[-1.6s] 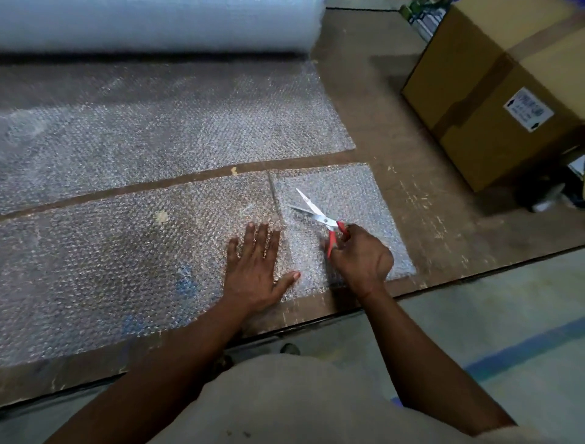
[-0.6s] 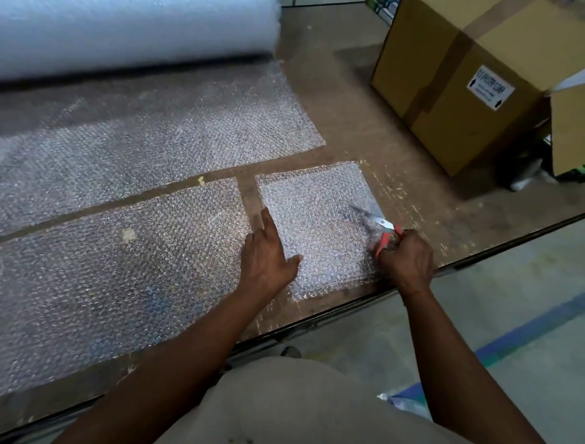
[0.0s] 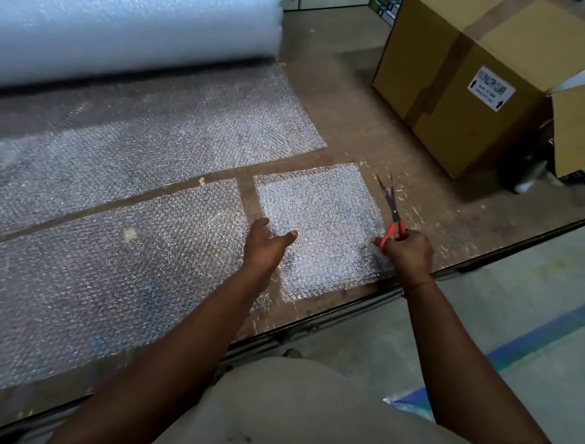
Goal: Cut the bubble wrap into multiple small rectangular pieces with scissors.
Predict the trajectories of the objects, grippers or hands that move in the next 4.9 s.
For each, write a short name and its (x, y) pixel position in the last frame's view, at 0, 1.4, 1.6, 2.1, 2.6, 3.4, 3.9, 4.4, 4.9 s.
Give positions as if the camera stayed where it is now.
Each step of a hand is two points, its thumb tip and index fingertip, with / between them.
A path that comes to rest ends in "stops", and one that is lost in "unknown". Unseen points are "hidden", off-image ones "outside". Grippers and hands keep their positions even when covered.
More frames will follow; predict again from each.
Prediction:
red-handled scissors: (395, 216) (416, 231) (397, 223) (363, 219) (262, 218) (242, 228) (192, 233) (169, 262) (200, 252)
stack of small bubble wrap rectangles: (321, 229) (335, 236) (332, 239) (306, 235) (205, 245) (188, 257) (176, 261) (194, 254) (219, 246)
long bubble wrap strip: (122, 275) (122, 275) (122, 275) (122, 275) (122, 275) (122, 275) (9, 308) (17, 313) (54, 307)
left hand: (296, 229)/(269, 215) (312, 262)/(300, 227) (308, 262)/(296, 221) (274, 259)/(252, 207) (168, 280)/(135, 230) (151, 286)/(118, 240) (119, 298)/(92, 263) (111, 303)/(92, 272) (38, 331)/(16, 306)
right hand: (373, 236)/(385, 242) (396, 247)/(396, 248) (386, 248)/(391, 252) (354, 239)/(358, 249) (253, 242)/(259, 247) (230, 254)/(246, 255) (184, 258)/(200, 242) (166, 282)/(176, 262) (193, 279)/(205, 254)

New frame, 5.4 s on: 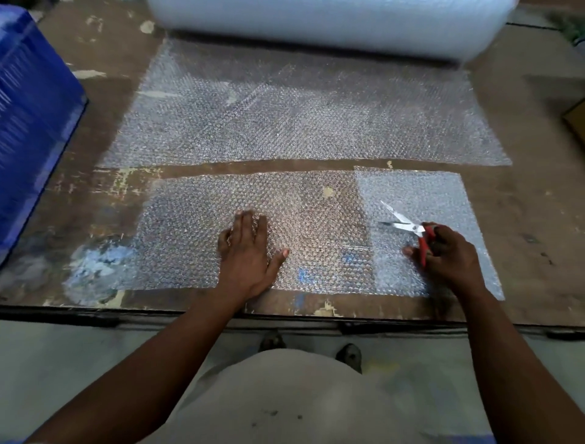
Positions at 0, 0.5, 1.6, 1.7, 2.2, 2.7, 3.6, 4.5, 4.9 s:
red-handled scissors: (418, 230) (393, 295) (394, 345) (394, 344) (391, 329) (385, 326) (387, 323) (384, 312) (386, 308)
long bubble wrap strip: (306, 233) (296, 231) (287, 231) stops
left hand: (284, 247)/(261, 215) (327, 275)/(331, 251) (362, 288)/(356, 288) (362, 287)/(356, 287) (350, 276)/(341, 250) (349, 277)/(336, 246) (354, 276)/(341, 247) (348, 276)/(341, 244) (362, 293)/(356, 275)
right hand: (406, 251)/(419, 233) (381, 301)/(382, 332) (392, 360)/(394, 396) (391, 358)/(394, 394) (380, 336)/(388, 371) (373, 328)/(380, 364) (376, 326)/(390, 359) (375, 320)/(393, 348) (378, 313)/(392, 345)

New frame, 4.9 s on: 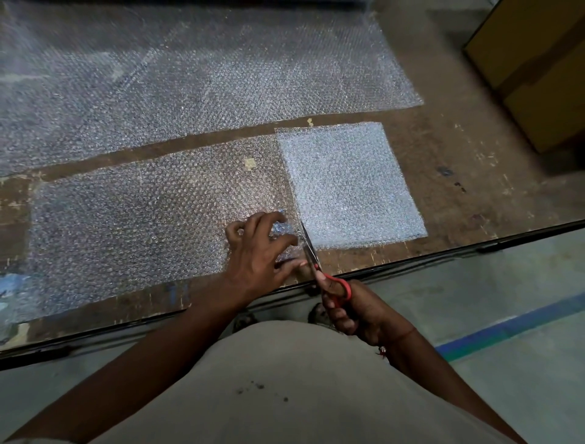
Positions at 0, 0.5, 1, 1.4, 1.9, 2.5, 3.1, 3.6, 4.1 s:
left hand: (299, 259)/(290, 243) (289, 253)/(290, 251) (288, 253)/(290, 252) (293, 257)/(293, 250) (291, 256)/(292, 252) (286, 254)/(291, 252) (283, 253)/(288, 256) (291, 255)/(284, 240) (293, 258)/(294, 255)
right hand: (310, 276)/(330, 302) (314, 280)/(332, 297) (314, 274)/(323, 294) (309, 281)/(325, 304) (309, 282)/(329, 303) (313, 281)/(322, 302) (309, 286)/(328, 312) (307, 283)/(319, 310) (306, 286)/(315, 308)

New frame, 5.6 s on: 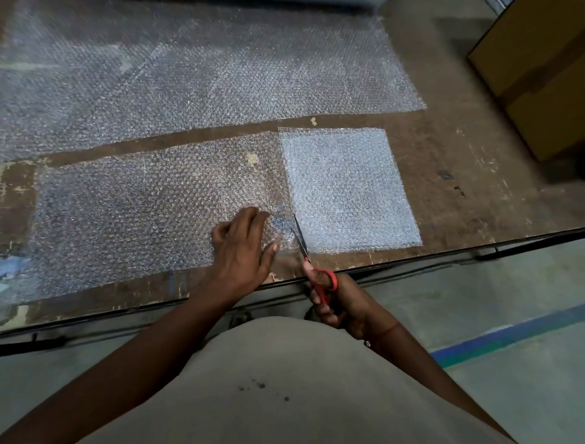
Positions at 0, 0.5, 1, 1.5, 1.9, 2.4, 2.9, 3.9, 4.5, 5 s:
red-handled scissors: (308, 261) (305, 253) (302, 249) (302, 250) (299, 249) (298, 249) (296, 252) (298, 256) (294, 254) (298, 259)
long bubble wrap strip: (225, 200) (225, 204) (224, 203) (222, 199) (221, 198) (219, 199) (218, 200) (217, 200) (215, 203) (214, 204)
left hand: (273, 244)/(264, 214) (256, 222)/(240, 197) (240, 234)/(222, 194) (233, 220)/(213, 183) (265, 225)/(239, 188) (262, 230)/(234, 191) (261, 229)/(233, 190) (271, 237)/(244, 188) (268, 240)/(243, 193) (278, 227)/(270, 189)
right hand: (300, 265)/(306, 286) (295, 255)/(299, 275) (294, 255)/(298, 268) (292, 260)/(296, 269) (292, 256)/(291, 266) (289, 255)/(297, 270) (287, 259)/(302, 280) (291, 261)/(286, 269) (288, 257)/(299, 278) (289, 267)/(281, 271)

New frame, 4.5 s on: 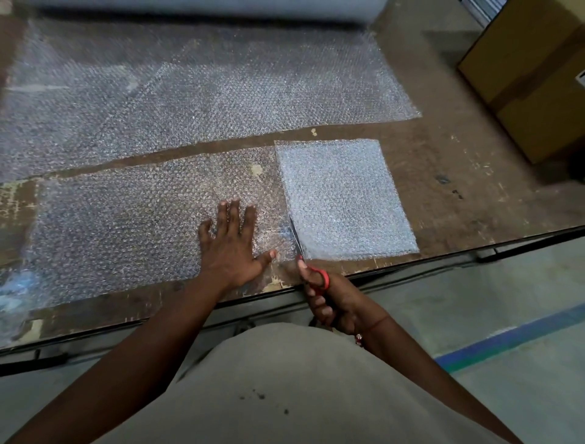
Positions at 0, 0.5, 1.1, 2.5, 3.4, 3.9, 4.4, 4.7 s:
red-handled scissors: (302, 260) (305, 265) (306, 268) (299, 260) (295, 251) (291, 237) (290, 229) (290, 232)
left hand: (274, 247)/(249, 203) (285, 235)/(275, 198) (279, 241)/(264, 202) (277, 243)/(258, 202) stops
right hand: (296, 263)/(307, 283) (297, 272)/(289, 277) (298, 277)/(290, 283) (291, 267)/(296, 282) (282, 254)/(298, 273) (284, 239)/(291, 255) (284, 229)/(298, 256) (278, 235)/(292, 249)

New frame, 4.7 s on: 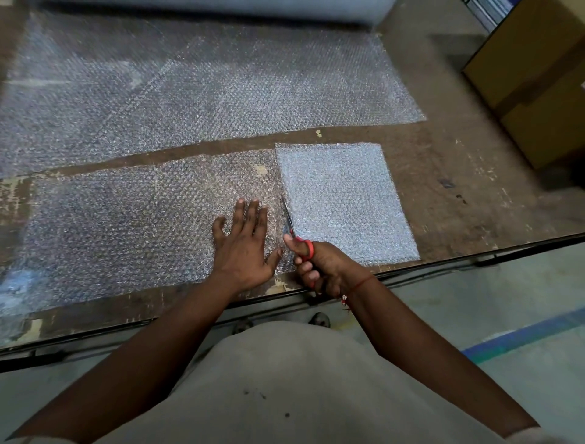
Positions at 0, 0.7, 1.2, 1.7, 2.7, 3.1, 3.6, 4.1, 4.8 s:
red-handled scissors: (294, 234) (290, 222) (288, 217) (288, 211) (283, 197) (284, 189) (285, 185) (285, 182) (278, 177)
left hand: (281, 246)/(261, 205) (280, 247)/(261, 206) (278, 249)/(261, 206) (277, 248)/(261, 204) (276, 245)/(259, 202) (287, 220)/(253, 179) (286, 206)/(252, 168) (293, 210)/(252, 173) (289, 213)/(252, 174)
right hand: (282, 237)/(296, 252) (279, 222)/(293, 242) (278, 220)/(293, 237) (273, 214)/(292, 232) (269, 200)/(288, 217) (274, 186)/(292, 213) (276, 184)/(296, 211) (276, 185)/(295, 209) (265, 178)/(283, 198)

